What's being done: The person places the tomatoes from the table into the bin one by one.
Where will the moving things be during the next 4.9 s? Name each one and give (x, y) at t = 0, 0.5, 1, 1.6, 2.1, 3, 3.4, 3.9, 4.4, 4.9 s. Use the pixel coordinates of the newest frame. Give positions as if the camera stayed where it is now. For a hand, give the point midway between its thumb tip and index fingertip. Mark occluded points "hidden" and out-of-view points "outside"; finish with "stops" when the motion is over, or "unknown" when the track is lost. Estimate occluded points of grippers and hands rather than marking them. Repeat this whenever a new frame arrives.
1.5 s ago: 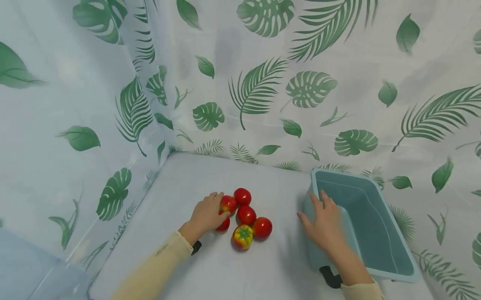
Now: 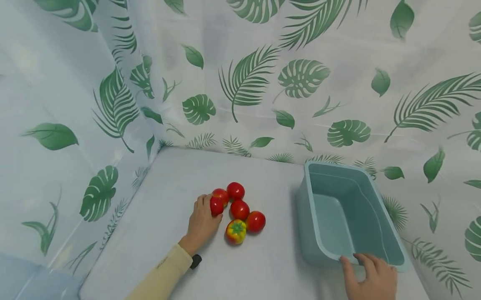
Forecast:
red tomato with yellow-green top: (216, 206) (237, 186) (278, 185) (328, 198) (337, 209) (335, 201) stops
left hand: (225, 205) (247, 185) (289, 185) (336, 197) (344, 208) (308, 195) (277, 192) (254, 217) (252, 231) (249, 231)
right hand: (357, 255) (351, 256) (341, 255) stops

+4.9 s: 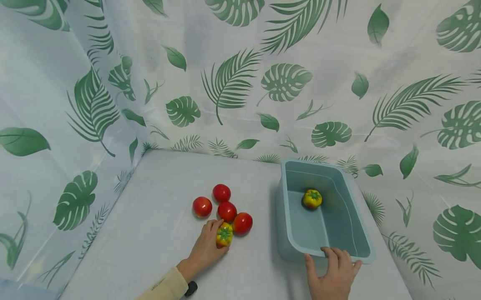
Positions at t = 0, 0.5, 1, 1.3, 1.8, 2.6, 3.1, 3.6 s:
yellow and red tomato with green stem: (224, 234) (222, 228) (227, 200) (231, 186) (252, 168) (262, 170) (285, 180) (309, 196)
left hand: (235, 233) (234, 227) (237, 199) (241, 184) (261, 167) (271, 168) (293, 178) (316, 196)

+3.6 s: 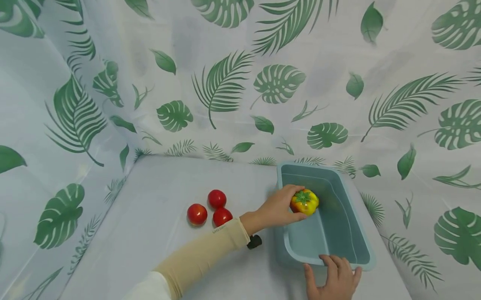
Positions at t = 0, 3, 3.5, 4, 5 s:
yellow and red tomato with green stem: (304, 202) (293, 243) stops
red tomato: hidden (239, 232) (240, 212) (241, 190) (256, 180)
left hand: (313, 201) (250, 230) (251, 210) (251, 188) (266, 177)

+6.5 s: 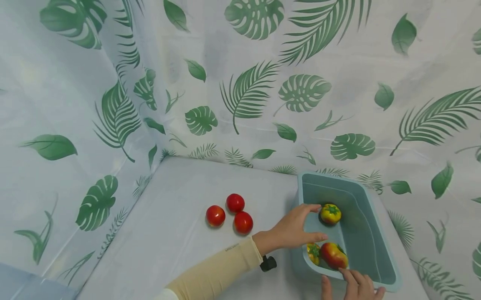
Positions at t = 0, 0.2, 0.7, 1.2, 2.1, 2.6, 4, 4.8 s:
red tomato: (243, 223) (243, 223) (243, 223) (244, 223) (245, 223) (248, 224) (272, 198) (320, 216)
left hand: (330, 220) (325, 218) (294, 205) (266, 206) (254, 223) (257, 224) (280, 197) (327, 216)

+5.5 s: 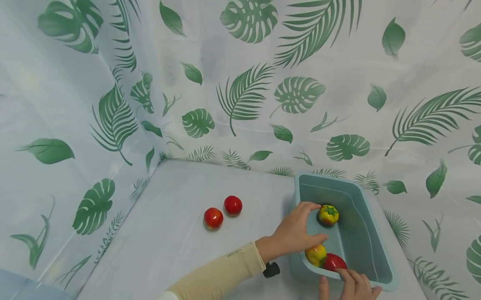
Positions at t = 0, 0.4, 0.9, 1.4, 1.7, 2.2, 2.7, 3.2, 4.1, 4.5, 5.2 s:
red tomato: (315, 242) (314, 258) stops
red-orange tomato with yellow patch: (213, 218) (213, 218) (213, 218) (213, 218) (213, 218) (215, 218) (215, 217) (216, 211) (232, 187) (263, 190) (319, 221)
left hand: (331, 220) (324, 218) (303, 204) (259, 206) (237, 206) (224, 212) (226, 216) (226, 209) (239, 185) (270, 188) (325, 220)

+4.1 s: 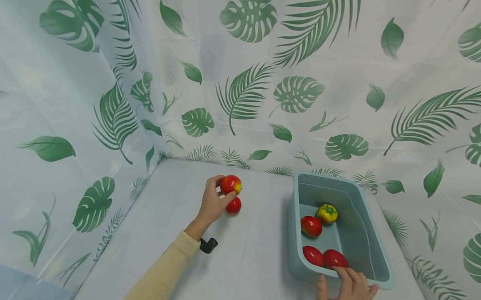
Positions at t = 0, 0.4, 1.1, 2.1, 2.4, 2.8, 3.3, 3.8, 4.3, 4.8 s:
red-orange tomato with yellow patch: (231, 186) (262, 189) (317, 220) (303, 229) stops
red tomato: (233, 205) (233, 205) (233, 205) (233, 205) (233, 205) (233, 204) (234, 203) (234, 202) (239, 191) (270, 178)
left hand: (239, 184) (269, 187) (323, 218) (302, 204) (276, 192) (255, 190) (246, 202) (245, 202) (249, 190) (280, 176)

